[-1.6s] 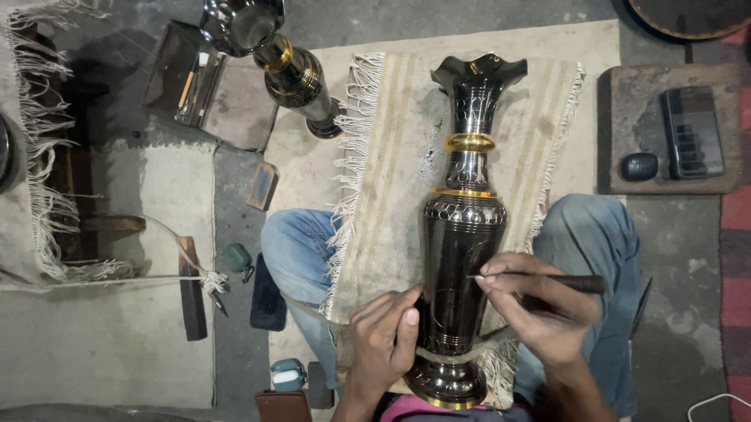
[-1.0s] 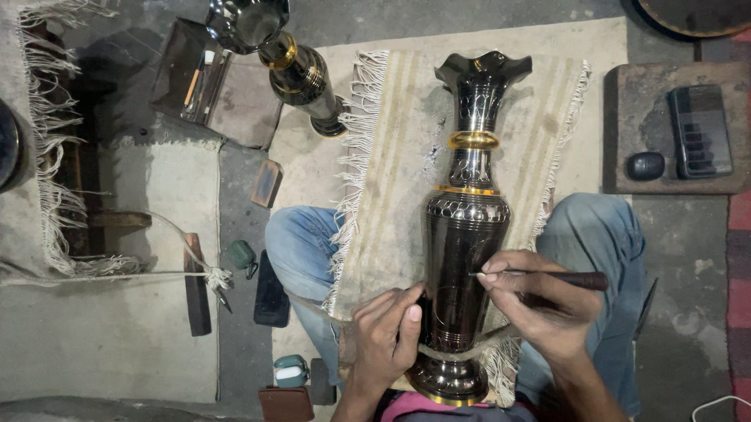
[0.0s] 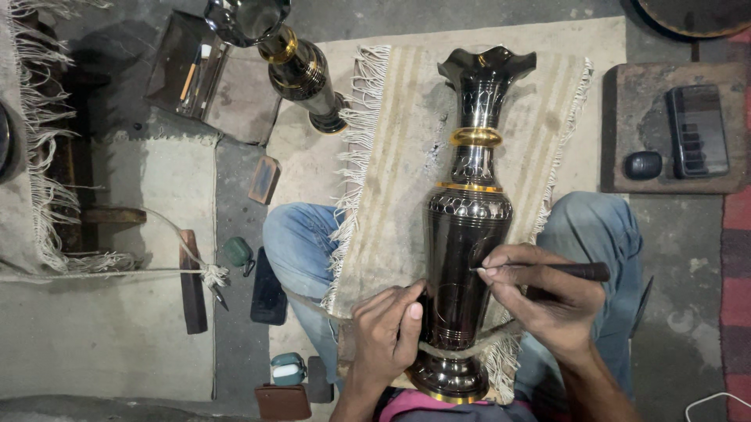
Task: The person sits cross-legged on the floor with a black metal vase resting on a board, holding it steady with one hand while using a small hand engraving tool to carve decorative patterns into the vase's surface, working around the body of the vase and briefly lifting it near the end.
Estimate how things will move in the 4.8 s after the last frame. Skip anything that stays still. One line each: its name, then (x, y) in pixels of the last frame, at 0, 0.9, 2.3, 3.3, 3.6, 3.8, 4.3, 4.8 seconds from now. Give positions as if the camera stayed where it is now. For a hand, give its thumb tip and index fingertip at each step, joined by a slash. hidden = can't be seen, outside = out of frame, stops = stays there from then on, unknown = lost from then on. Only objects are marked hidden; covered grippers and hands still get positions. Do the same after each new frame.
black metal vase with gold bands: (468, 229) (467, 228) (465, 228) (459, 225) (453, 217) (452, 213) (449, 201) (539, 172)
dark-handled engraving tool: (544, 270) (544, 270) (540, 280) (551, 291) (540, 289) (535, 286) (530, 193) hidden
left hand: (415, 301)/(420, 283) (416, 300)/(419, 281) (414, 299)/(419, 281) (485, 321)/(404, 241) (461, 314)/(409, 228) (458, 306)/(430, 219) (446, 351)/(433, 352) (412, 364)/(405, 370)
right hand: (491, 279)/(497, 273) (488, 282)/(495, 277) (485, 295)/(499, 298) (517, 296)/(529, 287) (503, 303)/(511, 293) (500, 290)/(504, 279) (488, 183)/(504, 148) (577, 115)/(583, 77)

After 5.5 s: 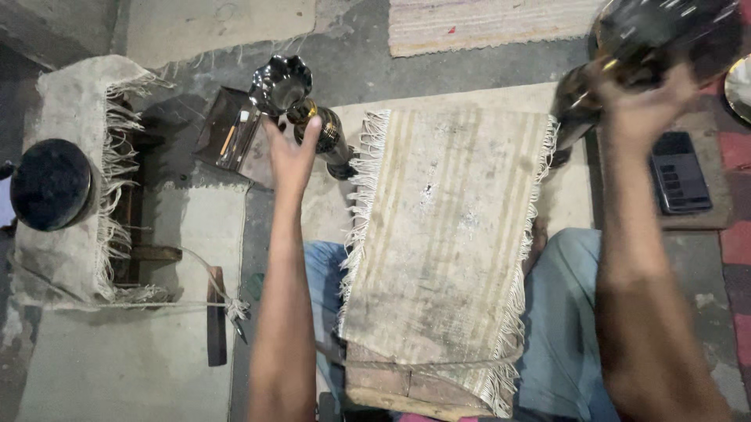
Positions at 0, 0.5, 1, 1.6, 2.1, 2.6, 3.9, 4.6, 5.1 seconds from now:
black metal vase with gold bands: (604, 84) (592, 97) stops
black metal vase with gold bands: (312, 122) (308, 122) (358, 203) (447, 232) (444, 250) (441, 260) (449, 276) stops
dark-handled engraving tool: hidden hidden hidden (488, 298) (485, 313) (494, 349) (527, 293) stops
thin holding rope: (434, 366) (434, 366) (415, 359) (396, 353) (383, 390) (455, 384) (444, 393) hidden hidden
left hand: (327, 94)/(256, 75) (317, 78)/(286, 62) (258, 74)/(298, 34) (332, 347)/(332, 340) outside/(470, 408) (436, 353)/(419, 357) (458, 385)/(410, 308) (463, 383)/(402, 299) (462, 381)/(403, 296)
right hand: (589, 47)/(646, 8) (618, 101)/(671, 63) (424, 328)/(425, 227) (446, 316)/(451, 283) (438, 336)/(449, 296) (466, 357)/(479, 304) (476, 282)/(483, 276) stops

